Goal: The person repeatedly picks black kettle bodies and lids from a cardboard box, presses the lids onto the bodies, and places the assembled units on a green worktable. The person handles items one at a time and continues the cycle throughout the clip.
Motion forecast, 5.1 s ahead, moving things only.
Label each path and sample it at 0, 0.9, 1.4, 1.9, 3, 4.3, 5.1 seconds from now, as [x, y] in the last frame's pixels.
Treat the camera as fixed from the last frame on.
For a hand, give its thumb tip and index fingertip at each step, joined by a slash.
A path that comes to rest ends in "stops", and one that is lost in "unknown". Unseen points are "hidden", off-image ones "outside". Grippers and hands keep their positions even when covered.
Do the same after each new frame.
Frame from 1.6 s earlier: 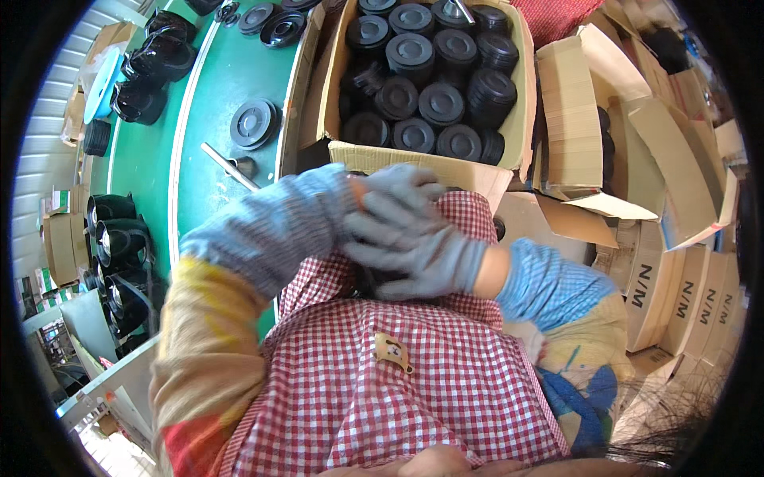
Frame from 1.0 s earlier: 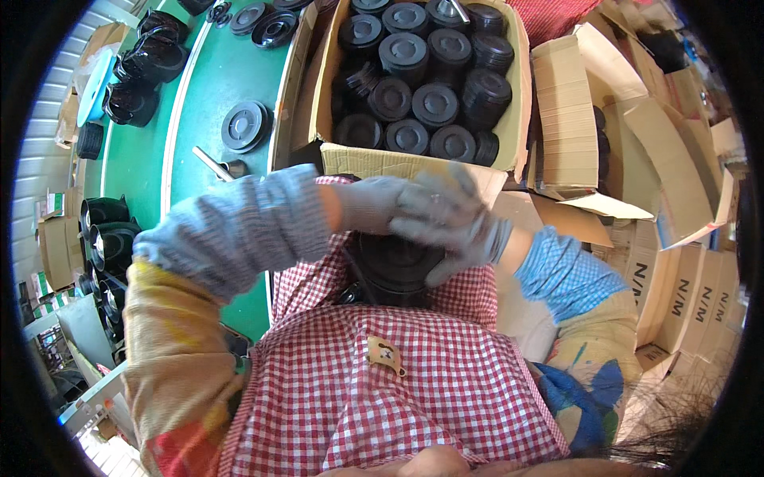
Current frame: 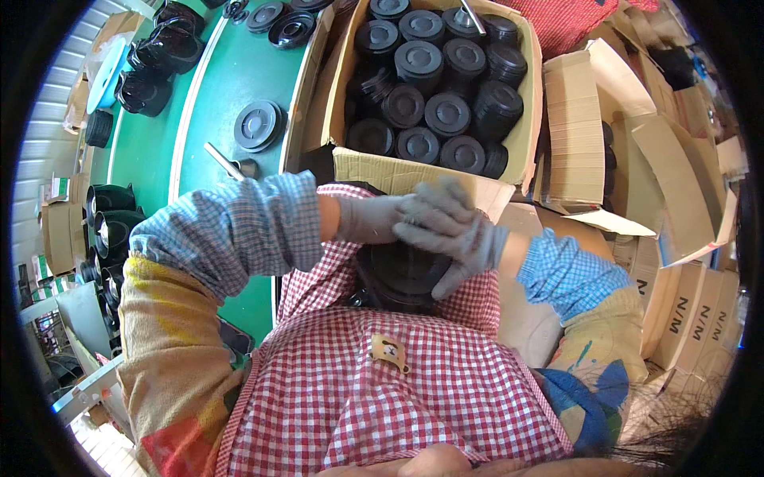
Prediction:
black kettle body: [394, 296] [370, 297] [381, 308] [395, 294] [402, 287] [398, 325] [123, 142]
round black lid: [402, 265] [386, 276] [392, 286] [406, 259] [410, 251] [446, 322] hidden
left hand: [420, 240]/[440, 233] [448, 249]/[454, 241] [423, 249]/[427, 237] [365, 181]/[374, 184] [420, 237]/[433, 235] [334, 253]/[340, 269] [133, 137]/[132, 142]
right hand: [410, 300]/[373, 268] [396, 326]/[353, 285] [405, 323]/[360, 294] [439, 197]/[436, 164] [426, 299]/[382, 257] [450, 306]/[448, 229] [436, 223]/[437, 198]

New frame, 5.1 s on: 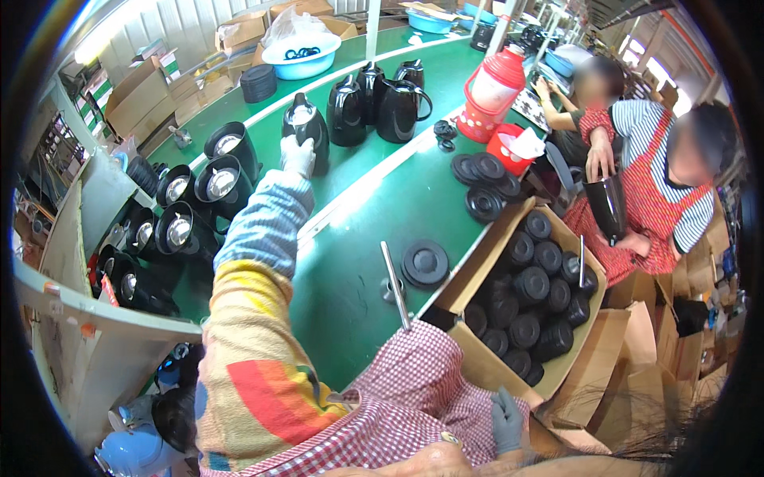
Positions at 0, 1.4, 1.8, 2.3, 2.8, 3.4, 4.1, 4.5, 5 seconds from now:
black kettle body: [306, 134] [318, 121] stops
black kettle body: [223, 188] [485, 412] [482, 443] [486, 416] [483, 420] [500, 425] [489, 439] [482, 437] [495, 447]
round black lid: [424, 264] [424, 264] [424, 264] [424, 264] [427, 256] [512, 311] [508, 421] [499, 422] [508, 427]
left hand: [317, 142]/[309, 142] [441, 402]/[454, 397] [452, 451]/[468, 442] [471, 444]/[477, 434] [416, 282]/[420, 242] [478, 316]/[490, 305] [512, 396]/[508, 408] [505, 406]/[505, 410] [502, 442]/[530, 400]
right hand: [494, 407]/[501, 391] [530, 427]/[549, 403] [482, 446]/[488, 418] [480, 428]/[478, 397] [485, 432]/[487, 398] [564, 386]/[566, 363] [516, 439]/[511, 420] [509, 427]/[503, 426] [532, 419]/[517, 395]

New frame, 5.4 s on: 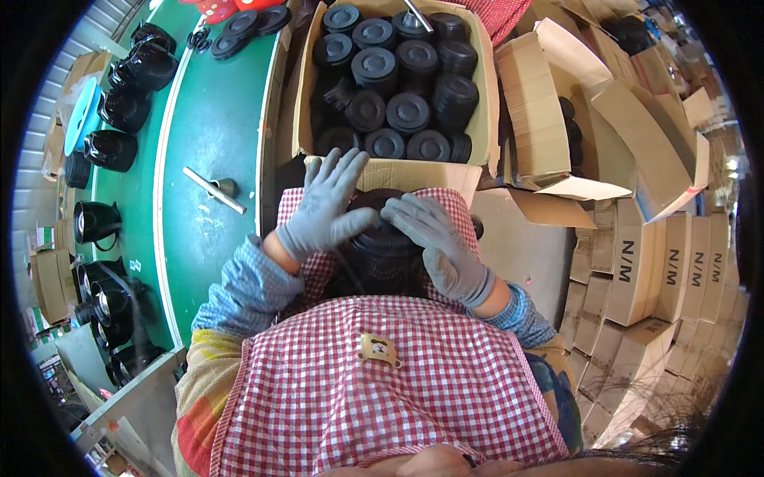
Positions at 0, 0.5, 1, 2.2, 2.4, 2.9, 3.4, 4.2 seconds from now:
round black lid: [384, 224] [385, 221] [388, 229] [383, 225] [376, 236] [379, 239] [384, 236] [382, 246]
left hand: [388, 236]/[384, 161] [386, 227]/[378, 160] [388, 221]/[379, 158] [412, 197]/[423, 191] [415, 204]/[421, 199] [417, 209]/[421, 211] [402, 231]/[419, 220] [413, 213]/[417, 209]
right hand: [424, 222]/[404, 194] [407, 246]/[388, 210] [409, 246]/[391, 207] [392, 253]/[362, 210] [385, 267]/[352, 228] [391, 274]/[349, 244] [410, 270]/[364, 241] [392, 287]/[350, 250]

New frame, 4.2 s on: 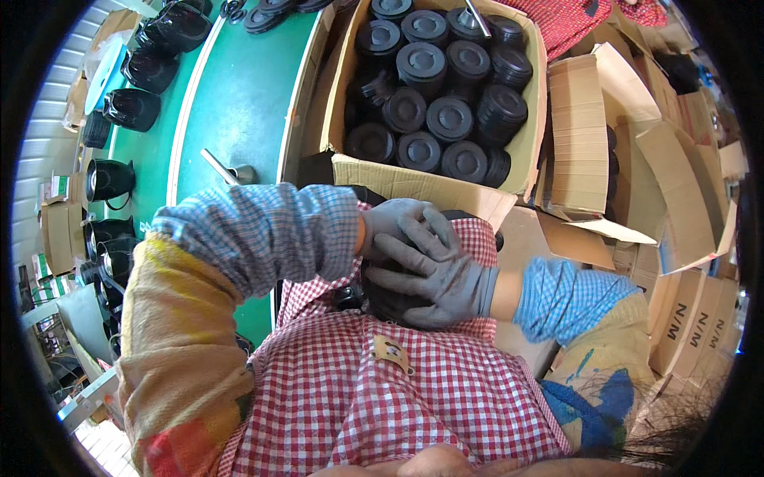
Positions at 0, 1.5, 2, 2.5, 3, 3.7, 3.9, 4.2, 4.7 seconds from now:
black kettle body: [389, 303] [402, 292] [386, 304] [404, 318] [378, 335] [392, 312] [374, 308] [388, 305] [379, 309]
round black lid: [400, 277] [407, 248] [399, 273] [413, 284] [376, 304] [399, 272] [386, 281] [395, 272] [387, 281]
left hand: [437, 242]/[442, 236] [327, 183]/[366, 168] [389, 225]/[412, 219] [363, 262]/[375, 232] [386, 264]/[411, 247] [407, 231]/[423, 222] [436, 225]/[440, 217] [432, 231]/[447, 217] [425, 250]/[442, 234]
right hand: [403, 318]/[366, 277] [496, 231]/[493, 188] [441, 324]/[422, 250] [500, 248]/[450, 207] [402, 373]/[380, 322] [418, 310]/[380, 248] [373, 332]/[328, 297] [407, 306]/[365, 265] [386, 319]/[345, 292]

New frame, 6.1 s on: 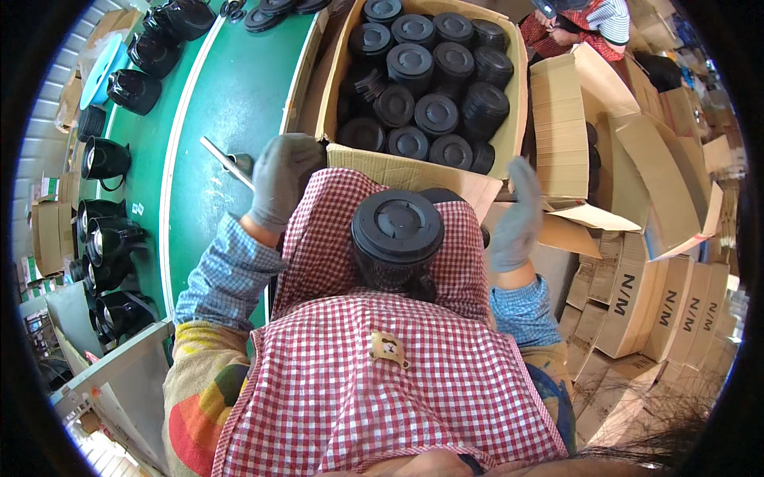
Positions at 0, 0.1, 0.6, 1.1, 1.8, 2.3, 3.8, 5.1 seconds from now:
black kettle body: [394, 262] [398, 272] [392, 278] [392, 251] [386, 260] [338, 130] [364, 147] [389, 186]
round black lid: [398, 223] [400, 228] [396, 237] [353, 126] [230, 84] stops
open cardboard box with a few lids: [585, 137] [585, 137] [585, 137] [585, 137] [585, 137] [585, 137] [585, 137] [606, 162]
left hand: [308, 147]/[316, 143] [342, 169]/[360, 170] [360, 253]/[392, 212] [317, 123]/[320, 105] [353, 280]/[371, 258] [361, 170]/[352, 132] [352, 172]/[351, 147] [343, 207]/[340, 161]
right hand: [499, 198]/[486, 164] [472, 206]/[445, 189] [428, 270]/[417, 209] [453, 150]/[429, 129] [407, 203]/[393, 181] [328, 50]/[330, 30] [303, 55]/[310, 33] [557, 215]/[559, 221]

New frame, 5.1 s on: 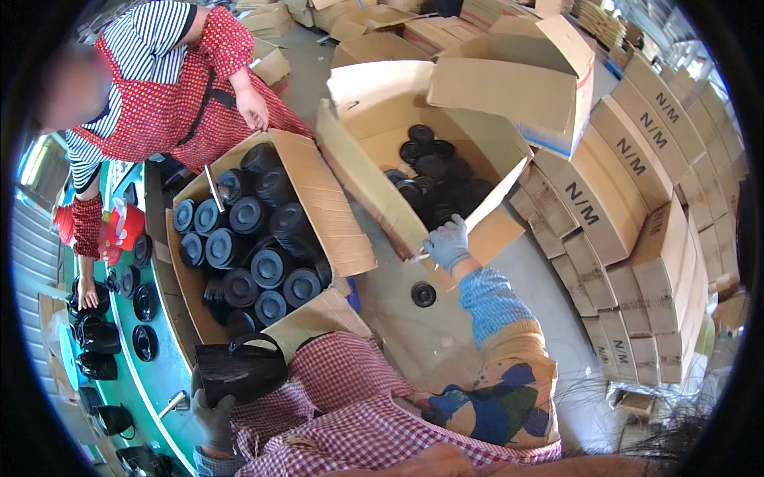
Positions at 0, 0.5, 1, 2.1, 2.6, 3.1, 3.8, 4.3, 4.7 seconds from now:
black kettle body: [241, 371] [251, 350] [249, 352] [223, 370] [226, 395] [276, 425] [264, 416] [255, 410] [247, 419]
open cardboard box with a few lids: [418, 155] [420, 201] [419, 202] [387, 229] stops
stack of black lids: hidden hidden hidden [405, 243] [446, 235] [313, 255] [211, 432] [180, 431] [180, 431]
round black lid: hidden hidden hidden hidden hidden hidden [188, 421] [196, 320] [270, 344]
left hand: [230, 399]/[210, 373] [237, 382]/[211, 347] [236, 383]/[212, 352] [227, 403]/[208, 384] [249, 426]/[235, 416] [294, 444]/[293, 432] [306, 398]/[309, 380] [273, 426]/[256, 410] [232, 418]/[229, 414]
right hand: [424, 243]/[435, 242] [394, 315]/[402, 311] [396, 305]/[404, 305] [410, 265]/[417, 246] [462, 222]/[475, 212] [334, 247]/[332, 226] [196, 418]/[202, 413] [203, 328]/[199, 308] [286, 356]/[281, 330]

